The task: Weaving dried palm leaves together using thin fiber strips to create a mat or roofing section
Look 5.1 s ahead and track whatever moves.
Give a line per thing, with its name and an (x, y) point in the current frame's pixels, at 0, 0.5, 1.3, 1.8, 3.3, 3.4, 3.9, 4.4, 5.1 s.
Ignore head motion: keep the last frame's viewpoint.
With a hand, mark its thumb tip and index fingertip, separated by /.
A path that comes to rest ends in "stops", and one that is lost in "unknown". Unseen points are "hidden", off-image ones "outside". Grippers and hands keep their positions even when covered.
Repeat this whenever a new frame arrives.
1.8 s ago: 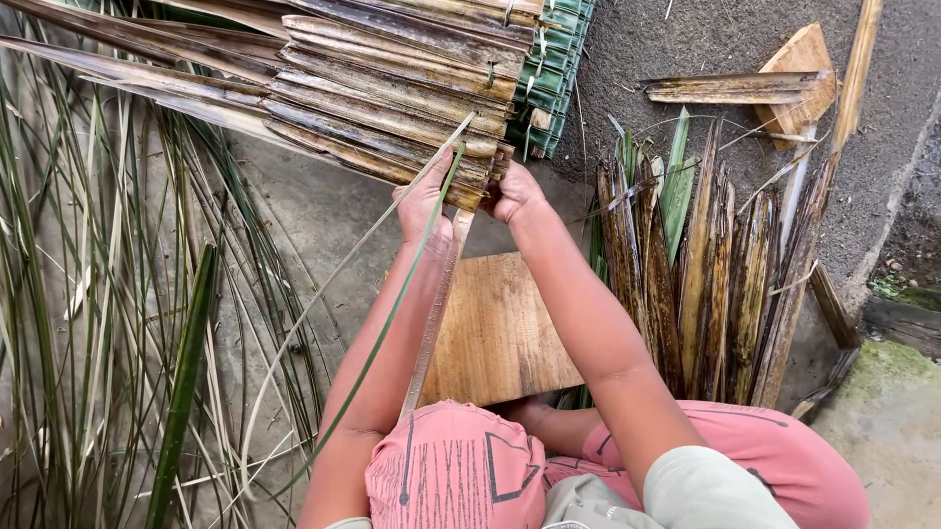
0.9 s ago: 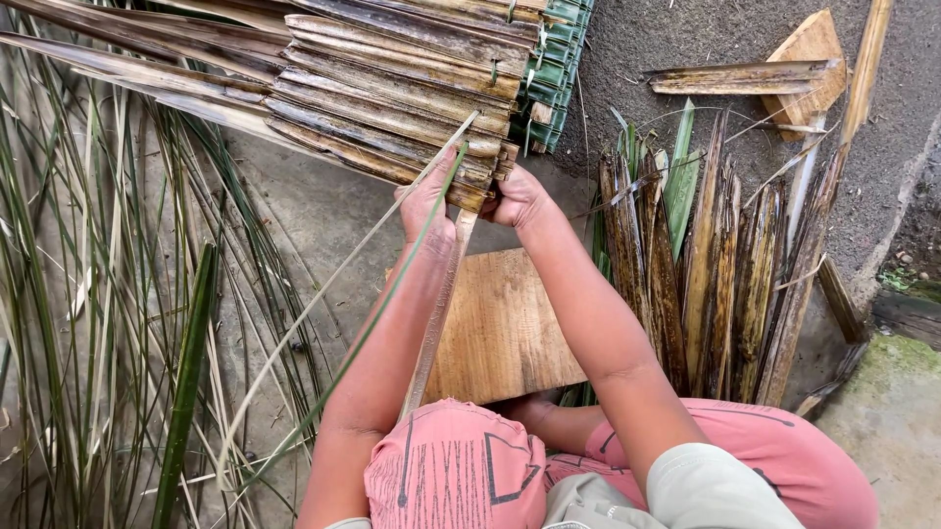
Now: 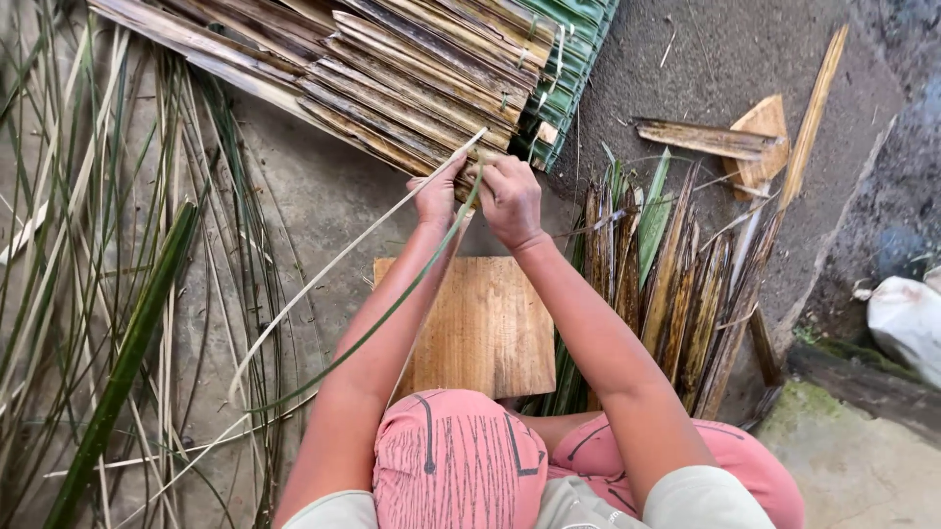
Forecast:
long thin fiber strip: (301, 294) (441, 244) (317, 205) (416, 159) (494, 206) (496, 211) (532, 218) (523, 215) (521, 207)
left hand: (467, 154)/(446, 167) (474, 151)/(452, 160) (432, 142)/(433, 164) (436, 138)/(432, 153) (463, 146)/(451, 167) (460, 149)/(451, 169) (462, 148)/(445, 156) (466, 152)/(453, 171) (467, 151)/(452, 172)
right hand: (469, 175)/(467, 172) (457, 262)/(450, 255) (331, 142)/(321, 139) (404, 128)/(406, 118) (436, 253)/(431, 227) (451, 223)/(447, 206) (431, 295)/(425, 263) (452, 260)/(437, 257) (450, 250)/(446, 241)

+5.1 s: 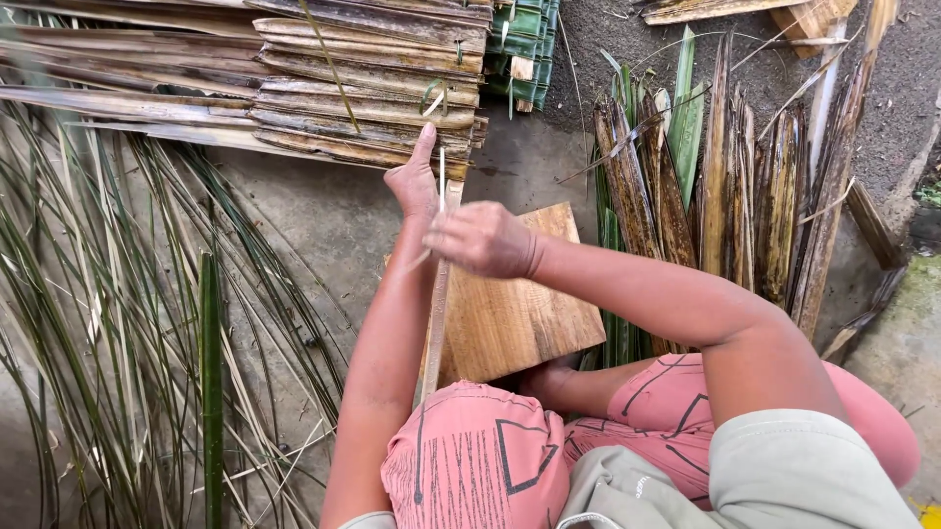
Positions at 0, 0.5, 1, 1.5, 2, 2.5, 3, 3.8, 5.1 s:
dried palm leaf panel on a bamboo slat: (350, 85) (345, 82) (351, 86) (361, 75) (348, 44) (343, 28) (357, 27) (412, 24) (325, 50)
long thin fiber strip: (437, 228) (422, 242) (414, 338) (412, 268) (338, 268) stops
long folded brown palm leaf: hidden hidden hidden hidden (697, 218) (697, 218) (697, 218) (697, 218) (631, 206)
left hand: (431, 131)/(426, 156) (431, 125)/(426, 148) (432, 121)/(427, 146) (408, 125)/(441, 147) (403, 152)/(454, 164) (396, 150)/(448, 158) (456, 143)/(466, 145) (473, 113)/(479, 113) (417, 237)/(422, 221)
right hand: (430, 253)/(426, 242) (414, 261)/(421, 265) (388, 349)/(389, 371) (393, 267)/(355, 276) (496, 69)/(483, 67) (453, 92)/(458, 64) (501, 82)/(502, 64) (538, 143)/(539, 130) (595, 183)/(606, 157)

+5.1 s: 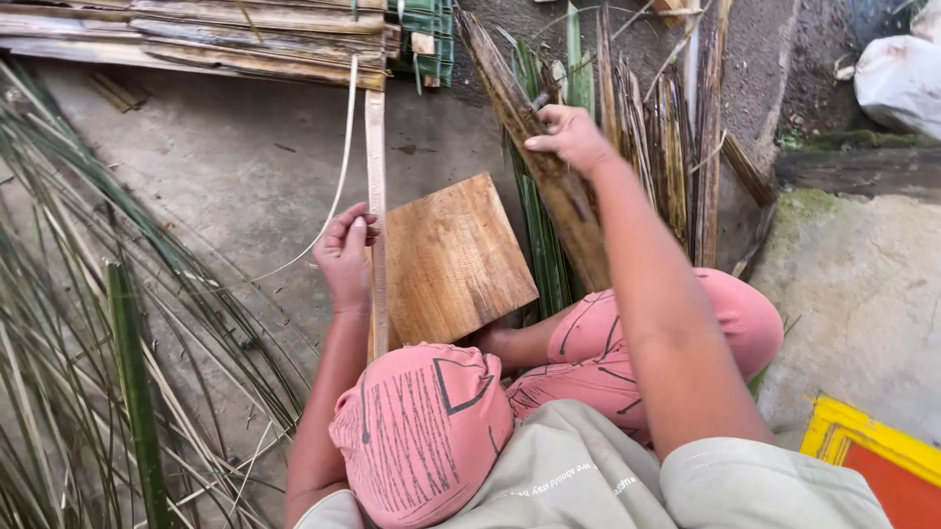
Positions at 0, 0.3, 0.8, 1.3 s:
dried palm leaf panel on a bamboo slat: (243, 35) (220, 47) stops
long folded brown palm leaf: (551, 165) (595, 172) (403, 177) (394, 121)
left hand: (359, 222)/(362, 205) (384, 225)/(377, 214) (298, 149)/(296, 181) (256, 103)/(257, 135)
right hand: (520, 154)/(527, 130) (517, 172)/(509, 152) (372, 183)/(376, 170) (365, 127)/(372, 117)

